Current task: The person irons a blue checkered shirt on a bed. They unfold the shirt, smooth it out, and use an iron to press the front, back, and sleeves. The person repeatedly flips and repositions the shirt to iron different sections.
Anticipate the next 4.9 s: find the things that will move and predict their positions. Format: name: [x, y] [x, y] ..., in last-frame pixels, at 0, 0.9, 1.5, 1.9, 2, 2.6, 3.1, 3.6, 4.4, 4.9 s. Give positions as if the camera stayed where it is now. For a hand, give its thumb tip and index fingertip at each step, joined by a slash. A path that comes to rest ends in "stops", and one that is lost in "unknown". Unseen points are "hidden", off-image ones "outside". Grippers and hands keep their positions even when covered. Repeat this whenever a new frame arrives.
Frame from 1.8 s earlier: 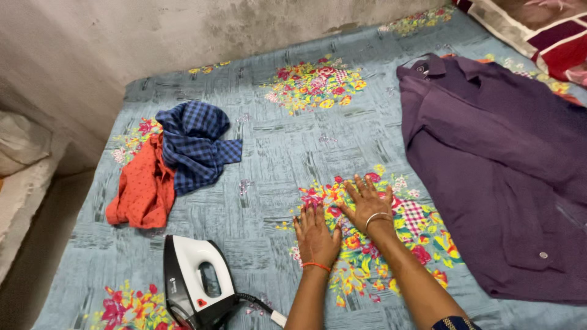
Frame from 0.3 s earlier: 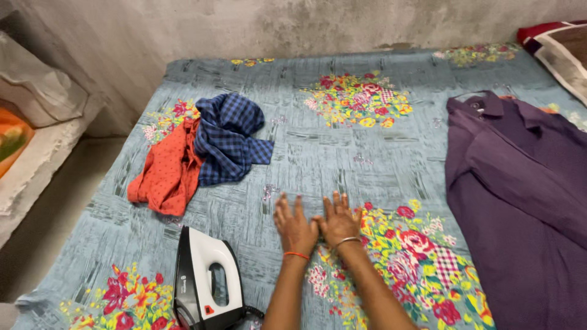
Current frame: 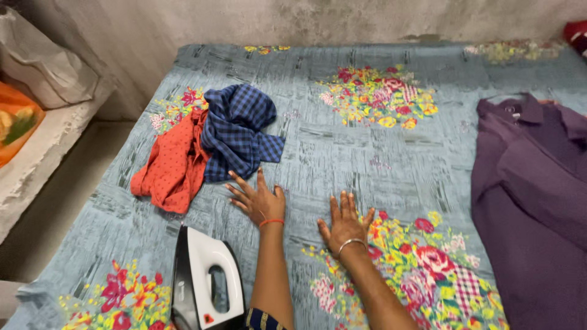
blue checkered shirt: [238, 131] [327, 172] [352, 226] [381, 235] [382, 243] [360, 246] [372, 262] [394, 266] [458, 247] [362, 192]
left hand: [276, 188]/[259, 169] [384, 281]/[376, 279] [357, 258]/[361, 242] [374, 273]/[372, 264] [358, 247]/[356, 242] [349, 255]/[354, 249] [343, 243]/[354, 239] [372, 230]/[373, 222] [359, 200]/[358, 175] [279, 146]/[267, 129]
right hand: [321, 220]/[336, 196] [371, 230]/[376, 209] [392, 234]/[378, 227] [449, 220]/[442, 196] [443, 230]/[447, 201] [410, 236]/[406, 210] [421, 245]/[407, 235] [503, 231]/[484, 228] outside [455, 145]/[466, 125]

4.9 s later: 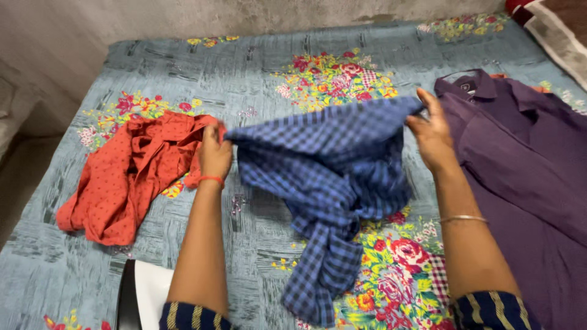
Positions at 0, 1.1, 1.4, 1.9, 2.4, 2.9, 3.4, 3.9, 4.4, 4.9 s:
blue checkered shirt: [326, 174] [310, 166] [306, 159] [306, 167] [340, 189] [341, 200] [336, 202] [345, 212] [349, 236] [354, 247]
left hand: [232, 137]/[216, 120] [295, 185]/[281, 145] [282, 179]/[271, 181] [234, 158]/[224, 155] [298, 219]/[305, 226] [316, 240]/[318, 230] [310, 243]/[312, 238] [277, 297]/[271, 270] outside/[248, 301] outside
right hand: [409, 116]/[417, 95] [374, 201]/[360, 182] [467, 141]/[465, 135] [327, 215]/[316, 192] [404, 220]/[391, 207] [398, 226]/[411, 208] [381, 256]/[377, 244] [450, 276]/[442, 255] [470, 311]/[474, 290] outside

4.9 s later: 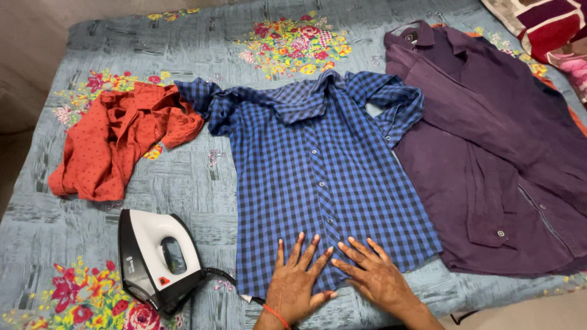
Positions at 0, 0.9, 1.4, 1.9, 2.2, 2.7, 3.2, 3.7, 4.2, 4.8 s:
blue checkered shirt: [318, 182] [318, 178] [322, 172] [318, 172] [319, 170] [321, 168] [320, 166] [314, 146] [311, 146] [310, 153]
left hand: [338, 294]/[330, 245] [337, 295]/[339, 254] [337, 204]/[324, 178] [316, 165]/[299, 145] [311, 158]/[296, 143] [307, 149]/[295, 136] [307, 148]/[295, 137] [306, 147]/[294, 136] [301, 147]/[289, 138] [302, 148]/[287, 136]
right hand: [343, 284]/[331, 260] [349, 284]/[344, 266] [348, 281]/[345, 269] [401, 139]/[402, 119] [457, 105]/[454, 111] [409, 101]/[415, 78] [406, 85]/[415, 60] [302, 70]/[314, 42] [202, 129]/[197, 119] [348, 83]/[358, 72]

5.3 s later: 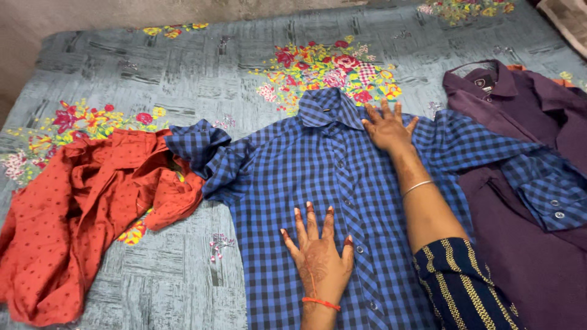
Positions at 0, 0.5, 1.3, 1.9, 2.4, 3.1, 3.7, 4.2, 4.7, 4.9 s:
blue checkered shirt: [349, 215] [350, 214] [345, 212] [354, 231] [364, 257] [359, 255] stops
white and black iron: outside outside outside outside outside outside [339, 318] [408, 306] [402, 284] [397, 234]
left hand: [350, 237]/[328, 205] [350, 236]/[328, 205] [368, 250]/[341, 200] [387, 262]/[362, 208] outside outside outside/[322, 305] [414, 313]/[397, 278] outside/[374, 311] outside/[384, 321]
right hand: [364, 125]/[369, 106] [335, 118]/[333, 94] [360, 127]/[372, 105] [394, 226]/[409, 187] outside/[451, 299] outside/[455, 321] outside/[459, 320] outside/[459, 322] [403, 285]/[419, 263] [396, 228]/[417, 213]

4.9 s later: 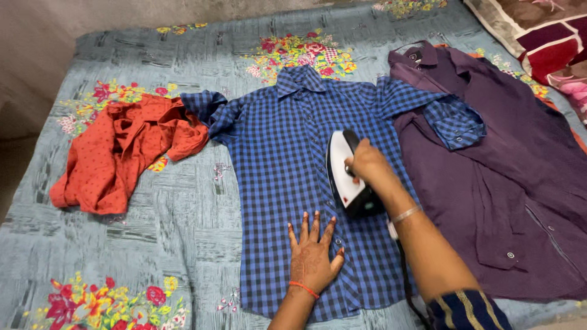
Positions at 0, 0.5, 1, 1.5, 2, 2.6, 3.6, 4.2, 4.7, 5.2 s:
white and black iron: [351, 172] [369, 184] [428, 252] [330, 240] [296, 149] [290, 128] [284, 223] [299, 269] [356, 223] [367, 182]
left hand: [343, 250]/[333, 216] [353, 259]/[334, 217] [346, 260]/[331, 226] [272, 223]/[270, 212] [281, 229]/[264, 213] [285, 230]/[266, 214] [230, 225]/[233, 204] [231, 244]/[224, 214] [309, 217]/[290, 198] [367, 261]/[334, 218]
right hand: [346, 161]/[363, 152] [367, 175]/[377, 150] [429, 255]/[425, 210] [322, 235]/[334, 219] [287, 133]/[303, 119] [281, 113]/[291, 100] [272, 213]/[285, 190] [288, 270]/[297, 248] [358, 230]/[372, 215] [366, 171]/[380, 161]

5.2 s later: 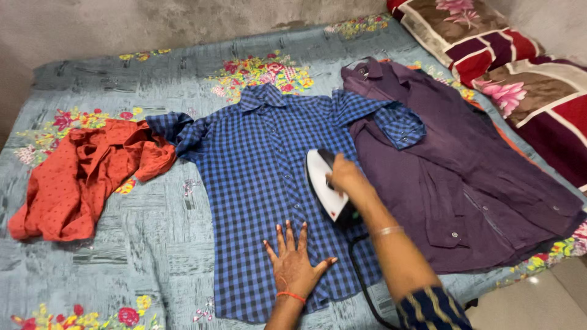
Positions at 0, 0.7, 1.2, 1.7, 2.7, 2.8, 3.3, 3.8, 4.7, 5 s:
white and black iron: [332, 186] [385, 255] [335, 169] [312, 108] [330, 117] [332, 121] [357, 182] [365, 269] [126, 287] [140, 285]
left hand: [335, 259]/[301, 222] [330, 244]/[304, 217] [330, 222]/[312, 194] [329, 226]/[310, 201] [329, 221]/[309, 194] [328, 222]/[310, 195] [324, 215]/[302, 187] [255, 243]/[234, 226] [171, 274]/[143, 256] [197, 209]/[184, 198]
right hand: [328, 176]/[340, 166] [378, 246]/[389, 234] [330, 157]/[340, 149] [312, 96]/[320, 91] [329, 105]/[339, 100] [330, 108]/[340, 103] [355, 175]/[363, 163] [363, 261]/[363, 239] [153, 284]/[157, 285] [187, 253]/[189, 247]

